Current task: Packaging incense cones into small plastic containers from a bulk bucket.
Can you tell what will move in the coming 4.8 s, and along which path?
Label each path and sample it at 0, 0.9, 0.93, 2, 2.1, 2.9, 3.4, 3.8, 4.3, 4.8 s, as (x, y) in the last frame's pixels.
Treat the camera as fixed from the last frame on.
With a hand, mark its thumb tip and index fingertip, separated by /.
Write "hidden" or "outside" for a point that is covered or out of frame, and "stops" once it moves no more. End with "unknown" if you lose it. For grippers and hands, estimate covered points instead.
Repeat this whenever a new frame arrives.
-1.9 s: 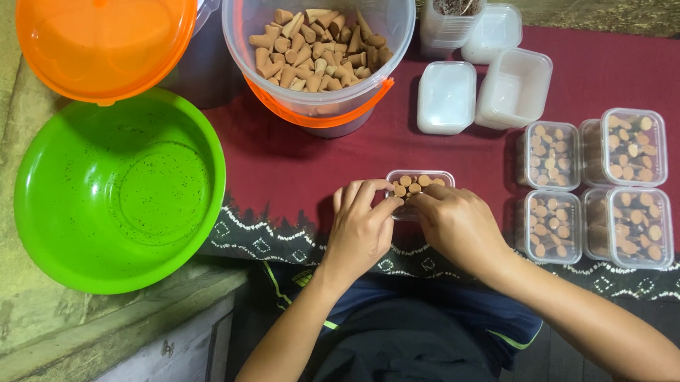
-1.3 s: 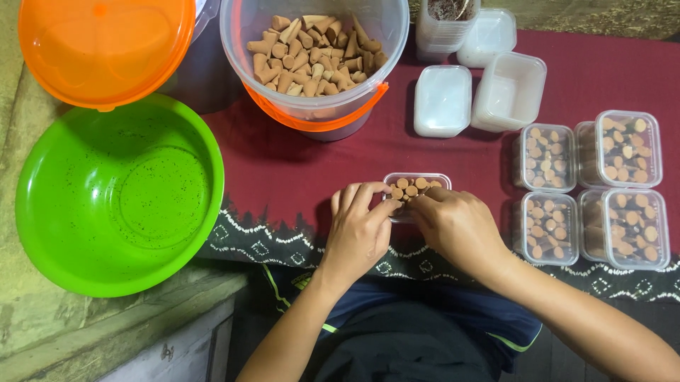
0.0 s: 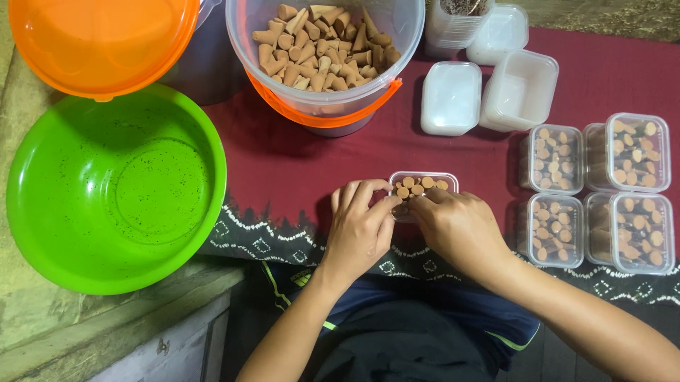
right hand: (417, 209)/(423, 217) (418, 211)/(426, 210) (418, 210)/(426, 211) (422, 207)/(427, 218) (423, 209)/(428, 218) (422, 206)/(427, 219) (423, 203)/(426, 212) (424, 205)/(430, 214) (455, 206)/(456, 203) (472, 207)/(456, 204)

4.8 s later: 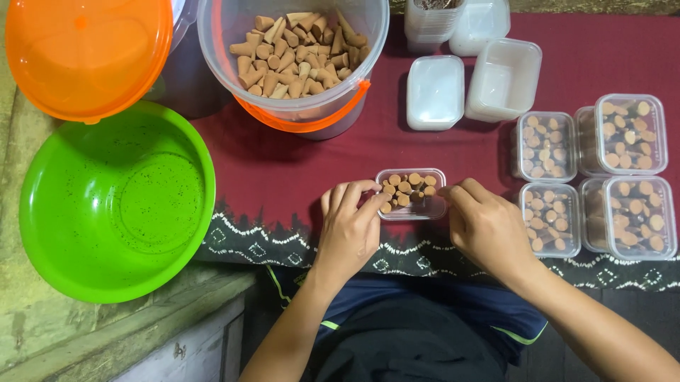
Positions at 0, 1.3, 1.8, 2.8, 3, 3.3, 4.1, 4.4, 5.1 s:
brown incense cone: hidden hidden hidden hidden (299, 14) (348, 46) (436, 194) (431, 197) (414, 195)
left hand: (370, 209)/(388, 199) (257, 22)/outside (272, 31)/(281, 37) (279, 38)/(285, 33) (275, 22)/(284, 21) (330, 58)/(337, 43) (382, 196)/(395, 186) (369, 201)/(382, 193) (359, 196)/(371, 189)
right hand: (460, 201)/(444, 199) (318, 32)/(321, 19) (273, 26)/(278, 18) (302, 37)/(304, 22) (318, 23)/(314, 6) (345, 53)/(361, 43) (438, 206)/(438, 189) (438, 204)/(433, 192) (419, 200)/(424, 202)

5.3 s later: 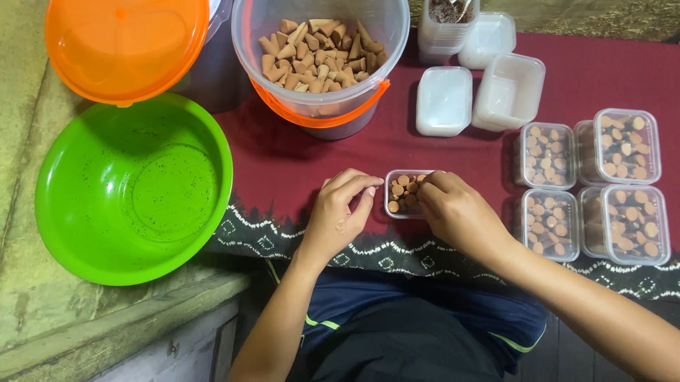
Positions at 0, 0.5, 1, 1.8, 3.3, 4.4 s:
left hand: (371, 189)/(384, 185) (367, 190)/(379, 185) (374, 191)/(387, 186) (370, 189)/(384, 184) (381, 195)/(382, 178) (313, 54)/(312, 50)
right hand: (424, 199)/(427, 201) (423, 203)/(427, 206) (427, 201)/(431, 204) (429, 204)/(433, 203) (454, 193)/(450, 171) (324, 39)/(326, 43)

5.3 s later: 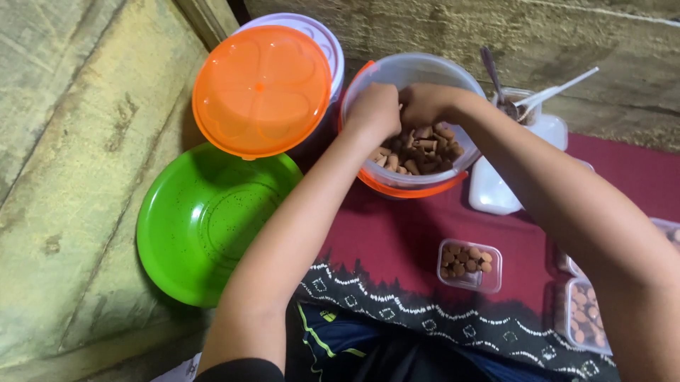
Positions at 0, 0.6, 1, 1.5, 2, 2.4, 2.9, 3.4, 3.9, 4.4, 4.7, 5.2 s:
brown incense cone: hidden (485, 121) (548, 225) (487, 281) (471, 268) (465, 267) (471, 268) (472, 278) (472, 278) (472, 278) hidden hidden
left hand: (391, 122)/(388, 115) (474, 117)/(480, 119) (531, 220)/(538, 215) (456, 270)/(473, 266) (450, 277)/(461, 276) (449, 275)/(459, 277) (439, 270)/(452, 273) (435, 269)/(450, 261) (432, 262)/(446, 256) (432, 261)/(448, 249) (443, 222)/(455, 208) (401, 91)/(405, 90)
right hand: (400, 136)/(395, 121) (481, 114)/(474, 107) (531, 206)/(528, 201) (485, 287)/(484, 274) (472, 283)/(474, 279) (468, 278)/(472, 277) (479, 281)/(476, 274) (504, 271)/(503, 257) (498, 276)/(499, 263) (505, 270)/(508, 260) (494, 215)/(498, 201) (424, 105)/(432, 98)

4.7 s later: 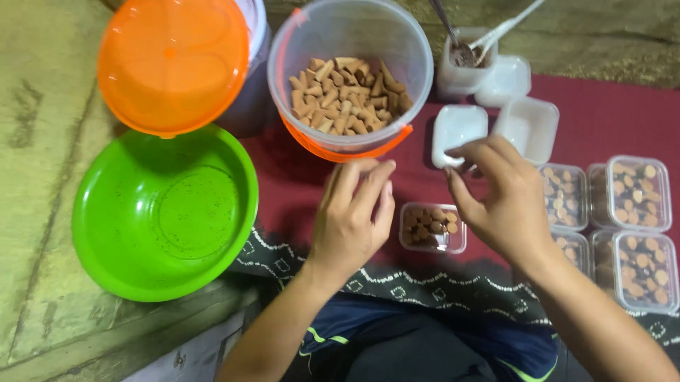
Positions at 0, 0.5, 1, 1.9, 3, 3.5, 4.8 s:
brown incense cone: hidden hidden hidden (379, 53) (475, 228) (444, 234) (441, 236)
left hand: (386, 182)/(396, 165) (338, 41)/(342, 39) (345, 95)/(342, 80) (369, 57)/(360, 62) (423, 253)/(439, 251) (409, 257)/(429, 247) (401, 244)/(419, 235)
right hand: (446, 169)/(448, 153) (368, 56)/(375, 46) (352, 79)/(365, 75) (388, 56)/(391, 48) (479, 239)/(479, 222) (446, 251)/(450, 239) (453, 248)/(452, 242)

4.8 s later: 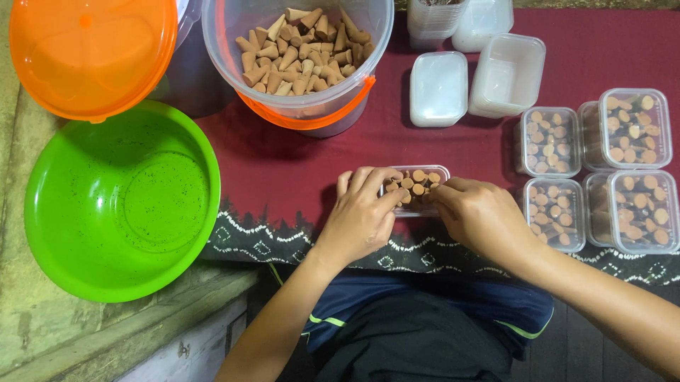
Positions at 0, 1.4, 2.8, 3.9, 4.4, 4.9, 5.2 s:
brown incense cone: hidden hidden hidden hidden hidden (301, 12) (356, 29)
left hand: (383, 210)/(402, 198) (403, 220)/(414, 203) (386, 211)/(401, 193) (281, 12)/(281, 13) (283, 14)/(286, 15) (283, 18)/outside (348, 39)/(348, 35)
right hand: (440, 208)/(439, 201) (430, 207)/(435, 200) (441, 204)/(444, 197) (290, 26)/(303, 23) (303, 33)/(311, 29) (309, 1)/outside (349, 34)/(365, 28)

